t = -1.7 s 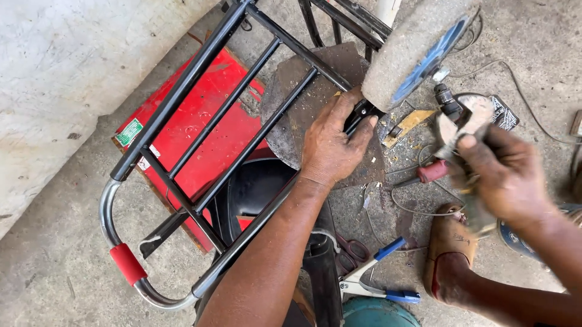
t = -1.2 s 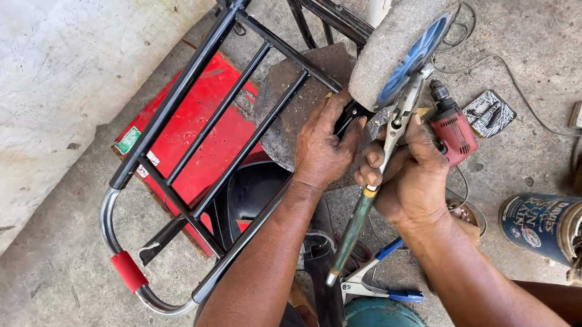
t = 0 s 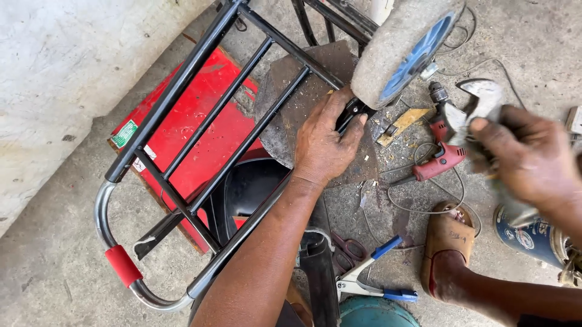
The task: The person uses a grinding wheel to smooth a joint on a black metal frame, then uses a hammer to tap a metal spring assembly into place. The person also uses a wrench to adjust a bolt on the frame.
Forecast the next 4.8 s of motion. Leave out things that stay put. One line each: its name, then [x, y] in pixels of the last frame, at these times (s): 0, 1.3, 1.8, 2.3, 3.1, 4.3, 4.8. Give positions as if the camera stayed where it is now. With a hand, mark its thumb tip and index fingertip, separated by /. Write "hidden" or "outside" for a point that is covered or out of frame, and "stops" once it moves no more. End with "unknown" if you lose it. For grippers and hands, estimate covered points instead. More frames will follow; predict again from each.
adjustable wrench with green handle: [491, 150] hidden [372, 208] stops

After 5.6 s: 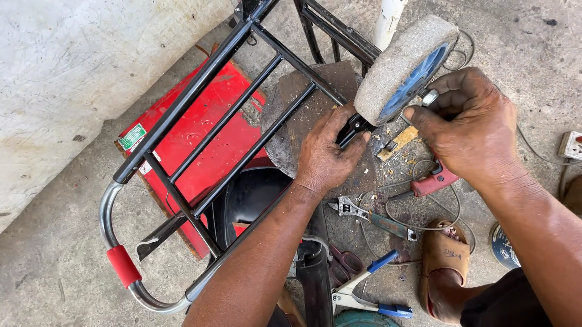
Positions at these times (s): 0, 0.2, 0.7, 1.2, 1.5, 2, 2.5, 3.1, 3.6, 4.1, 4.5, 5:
silver hex nut: [429, 97] [433, 104] [444, 121] [438, 124] hidden hidden hidden hidden [384, 128] hidden hidden hidden
left hand: [365, 137]/[359, 107] [365, 135]/[359, 107] [365, 136]/[359, 106] [371, 132]/[361, 106] [373, 132]/[358, 103] [372, 132]/[356, 98] [371, 132]/[356, 99] [370, 130]/[359, 101] [374, 124]/[359, 95] [371, 128]/[355, 96] [374, 127]/[360, 97] [373, 133]/[359, 98]
right hand: [407, 110]/[433, 95] [425, 88]/[433, 95] [441, 96]/[432, 106] [428, 84]/[439, 109] [419, 80]/[414, 100] [425, 97]/[428, 94] [420, 83]/[418, 100] [386, 167]/[406, 159] [366, 140]/[381, 133] [391, 118]/[396, 114] [380, 117]/[377, 117] [377, 134]/[373, 121]

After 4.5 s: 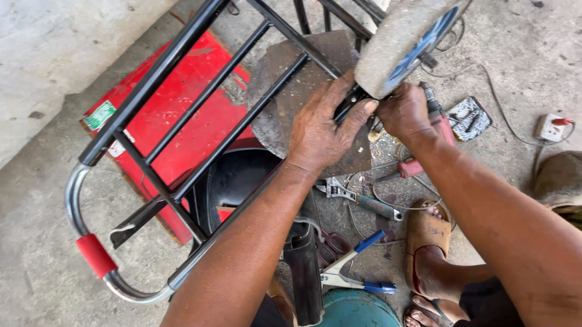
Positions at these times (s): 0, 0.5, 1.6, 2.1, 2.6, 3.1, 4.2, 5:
gray wheel with blue hub: [414, 41] [414, 41] [414, 41] [413, 40] [420, 41] [451, 65] hidden [384, 156]
left hand: [372, 100]/[357, 67] [371, 106]/[356, 68] [369, 106]/[357, 67] [371, 109]/[353, 67] [367, 110]/[356, 67] [369, 108]/[357, 66] [365, 114]/[349, 65] [366, 119]/[348, 73]
right hand: [372, 95]/[369, 94] [370, 112]/[365, 98] [437, 201]/[428, 184] [381, 87]/outside [373, 87]/outside [403, 111]/[529, 12] [347, 190]/[375, 155] [377, 143]/[395, 132]

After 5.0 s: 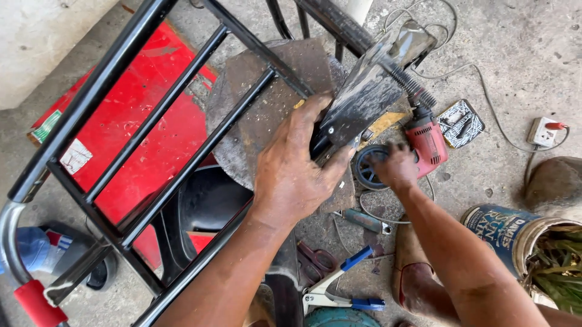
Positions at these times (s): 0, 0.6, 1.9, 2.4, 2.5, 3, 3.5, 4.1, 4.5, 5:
black metal cart frame: [198, 157] [209, 134] [224, 131] [220, 135] [215, 138] [191, 161] [188, 165] [204, 160] [195, 159] [198, 162]
steel punch rod: hidden hidden hidden [489, 117] [501, 96] [434, 62] [400, 106] [388, 120] [379, 112] [400, 85]
left hand: [349, 152]/[325, 98] [347, 145]/[323, 99] [365, 140]/[357, 103] [361, 136]/[354, 104] [355, 139]/[350, 109] [359, 154]/[341, 135] [349, 160]/[341, 154] [373, 138]/[355, 132] [353, 141]/[344, 116] [343, 140]/[343, 120]
right hand: [364, 155]/[384, 141] [466, 144]/[471, 133] [448, 134]/[456, 129] [509, 112]/[514, 121] [514, 89]/[520, 92] [482, 39]/[459, 41] [423, 89]/[413, 90] [405, 112]/[397, 97] [396, 114]/[389, 95] [396, 94]/[399, 82]

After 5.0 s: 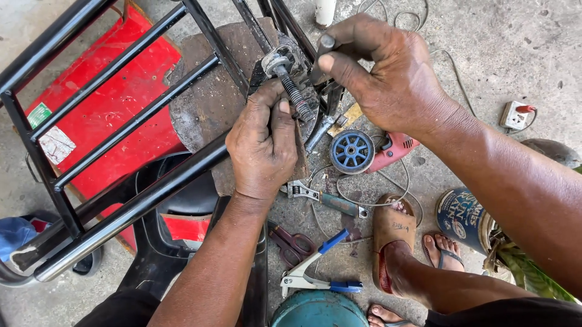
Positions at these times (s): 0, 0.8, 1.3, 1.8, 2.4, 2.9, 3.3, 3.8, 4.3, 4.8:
black metal cart frame: [137, 123] [144, 119] [143, 119] [137, 123] [136, 120] [155, 121] [142, 117] [148, 94] [165, 83] [127, 118]
steel punch rod: [324, 50] [310, 69] [302, 75] [306, 69] [305, 66] [292, 71] [296, 78] [303, 94] [298, 93] [301, 73]
metal hammer with pipe handle: [321, 131] [321, 131] [321, 131] [321, 131] [321, 131] [321, 131] [321, 131] [321, 131] [328, 127] [358, 142]
left hand: [280, 105]/[280, 87] [309, 96]/[302, 89] [301, 89]/[296, 91] [295, 98]/[290, 82] [300, 93]/[288, 78] [315, 87]/[280, 97] [317, 90]/[288, 79] [305, 91]/[305, 89] [307, 84]/[306, 78] [299, 86]/[296, 85]
right hand: [321, 58]/[324, 48] [315, 77]/[314, 62] [309, 84]/[307, 65] [387, 131]/[382, 136] [363, 231]/[359, 219] [430, 253]/[427, 254] [388, 161]/[390, 157] [307, 163]/[305, 152] [299, 168]/[313, 143] [360, 152]/[365, 143]

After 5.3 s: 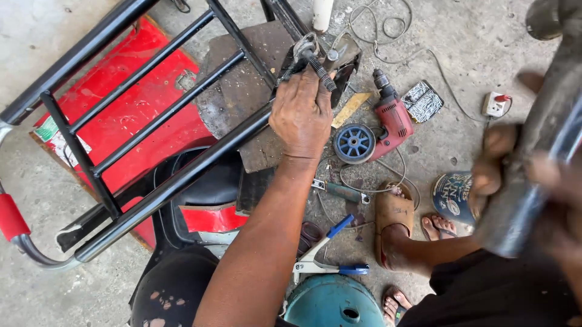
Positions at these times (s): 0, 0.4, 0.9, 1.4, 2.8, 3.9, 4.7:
black metal cart frame: [169, 113] [170, 112] [168, 113] [168, 109] [195, 101] [164, 117] [172, 105]
steel punch rod: [332, 57] [332, 59] [327, 60] [339, 58] [319, 64] [333, 73] hidden
metal hammer with pipe handle: [541, 127] [479, 83] [392, 60] [443, 47] [484, 56] [406, 60] [418, 103]
left hand: [321, 80]/[314, 69] [321, 79]/[315, 68] [325, 80]/[315, 68] [326, 82]/[317, 71] [322, 78]/[311, 96] [324, 85]/[317, 75] [329, 97]/[324, 92]
right hand: [531, 168]/[515, 92] [468, 99]/[447, 81] [373, 67]/[388, 51] [417, 50]/[430, 73] [460, 57]/[453, 51] [380, 65]/[393, 42] [398, 117]/[406, 126]

